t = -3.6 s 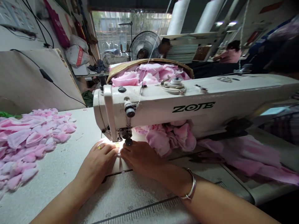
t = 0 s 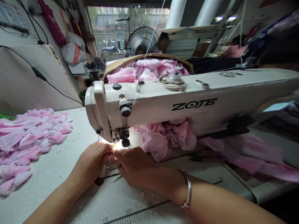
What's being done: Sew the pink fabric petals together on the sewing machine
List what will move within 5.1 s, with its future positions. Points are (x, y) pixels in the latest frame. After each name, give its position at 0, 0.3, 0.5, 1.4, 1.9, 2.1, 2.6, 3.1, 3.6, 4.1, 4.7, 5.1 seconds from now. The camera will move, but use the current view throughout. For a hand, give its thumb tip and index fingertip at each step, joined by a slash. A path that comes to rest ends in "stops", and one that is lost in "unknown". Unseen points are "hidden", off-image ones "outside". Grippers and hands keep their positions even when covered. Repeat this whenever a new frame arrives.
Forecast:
pink fabric petal bundle: (111, 158) (112, 154) (110, 152) (111, 152) (114, 151) (114, 150) (113, 150) (107, 145) (104, 142) stops
left hand: (108, 151)/(111, 152) (111, 154)/(114, 153) (111, 160)/(117, 158) (109, 149)/(111, 149) (115, 155)/(118, 154) (114, 157)/(119, 152) (111, 151)/(111, 150) (112, 154)/(117, 153) (109, 160)/(117, 151) (108, 163)/(118, 152) (109, 160)/(118, 150) (110, 159)/(120, 151)
right hand: (120, 163)/(117, 161) (123, 169)/(117, 168) unknown

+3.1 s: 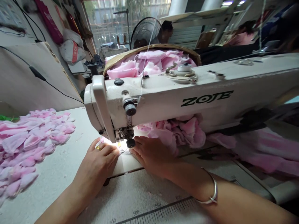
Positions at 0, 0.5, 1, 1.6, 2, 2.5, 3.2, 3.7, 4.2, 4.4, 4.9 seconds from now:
pink fabric petal bundle: (110, 145) (107, 142) (106, 143) (106, 141) (105, 141) (108, 142) (112, 143) (113, 152) (115, 153) (116, 150) (111, 151)
left hand: (116, 154)/(121, 153) (113, 160)/(121, 150) (112, 163)/(123, 152) (113, 160)/(122, 149) (114, 159)/(124, 150) unknown
right hand: (135, 150)/(134, 152) (136, 147)/(132, 150) (133, 148)/(132, 151) (134, 146)/(132, 149) (136, 148)/(132, 147) (127, 152)/(131, 148) (130, 149)/(132, 146) (131, 149)/(130, 147) (125, 149)/(126, 150) (126, 149)/(125, 149) (128, 153)/(126, 152)

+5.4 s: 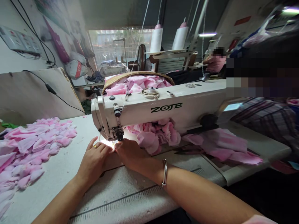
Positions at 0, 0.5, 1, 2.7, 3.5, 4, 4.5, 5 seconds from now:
left hand: (108, 152)/(111, 153) (108, 150)/(112, 148) (107, 154)/(116, 150) (106, 157)/(118, 150) (112, 148)/(112, 148) (112, 155)/(115, 152) stops
right hand: (121, 149)/(117, 150) (126, 146)/(124, 147) (127, 147)/(125, 149) (123, 145)/(126, 147) (125, 145)/(125, 149) (125, 146)/(126, 148) (126, 143)/(125, 144) (126, 145)/(126, 146)

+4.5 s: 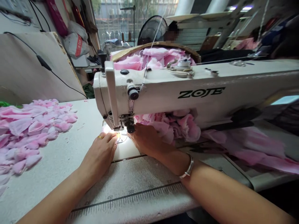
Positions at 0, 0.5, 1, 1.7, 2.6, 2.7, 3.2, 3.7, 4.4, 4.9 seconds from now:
pink fabric petal bundle: (108, 132) (108, 133) (108, 132) (107, 134) (106, 130) (106, 130) (106, 130) (100, 133) (85, 126) (94, 93)
left hand: (117, 143)/(120, 140) (116, 145)/(121, 142) (116, 146)/(121, 141) (112, 150)/(119, 144) (117, 145)/(120, 137) (117, 145)/(120, 138) (116, 145)/(120, 137) (105, 137)/(104, 139) (77, 122)/(82, 125) (88, 101)/(87, 99)
right hand: (132, 133)/(131, 135) (132, 136)/(132, 136) (131, 137)/(133, 139) (132, 140)/(132, 143) (132, 136)/(133, 139) (133, 136)/(133, 139) (133, 136)/(134, 138) (131, 136)/(134, 138) (133, 137)/(133, 138) (135, 136)/(132, 136)

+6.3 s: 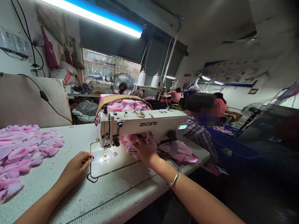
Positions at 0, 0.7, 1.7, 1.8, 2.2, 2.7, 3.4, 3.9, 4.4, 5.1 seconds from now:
pink fabric petal: (139, 142) (123, 154) (98, 169) (102, 170) (101, 166) (92, 167) (91, 168) (93, 168) (93, 170) (95, 167)
metal tweezers: hidden hidden hidden hidden hidden hidden (108, 186) (107, 185) (107, 185) (109, 173)
left hand: (92, 160)/(94, 158) (120, 169)/(115, 154) (99, 168)/(100, 158) (100, 170)/(101, 159) (95, 168)/(98, 160) (88, 166)/(92, 163) (92, 158)/(89, 164) (92, 163)/(93, 164) (93, 162)/(95, 158) (49, 155)/(49, 159)
right hand: (138, 148)/(133, 144) (129, 153)/(128, 151) (102, 179)/(102, 164) (107, 173)/(103, 163) (102, 170)/(100, 160) (101, 184)/(90, 177) (109, 178)/(94, 177) (110, 178)/(95, 173) (109, 180)/(95, 174) (113, 171)/(101, 166)

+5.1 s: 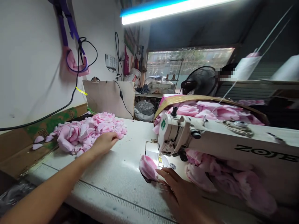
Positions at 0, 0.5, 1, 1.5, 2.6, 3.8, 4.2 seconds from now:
pink fabric petal: (149, 167) (149, 167) (149, 167) hidden (155, 176) (158, 175) (159, 174)
cupped pink fabric petal: hidden hidden (99, 118) (139, 166) (132, 184) (151, 165) (152, 165)
metal tweezers: (164, 185) (162, 185) (164, 186) (171, 181) (179, 221) (164, 195) hidden
left hand: (119, 138)/(119, 141) (103, 123)/(100, 120) (97, 117)/(98, 118) (132, 169)/(133, 165) (141, 183)/(138, 179) (155, 174)/(157, 172) (156, 176)/(161, 175)
right hand: (169, 186)/(155, 171) (165, 185)/(155, 173) (166, 185)/(156, 173) (151, 178)/(149, 171) (173, 208)/(164, 200) (174, 195)/(163, 188) (175, 176)/(170, 174)

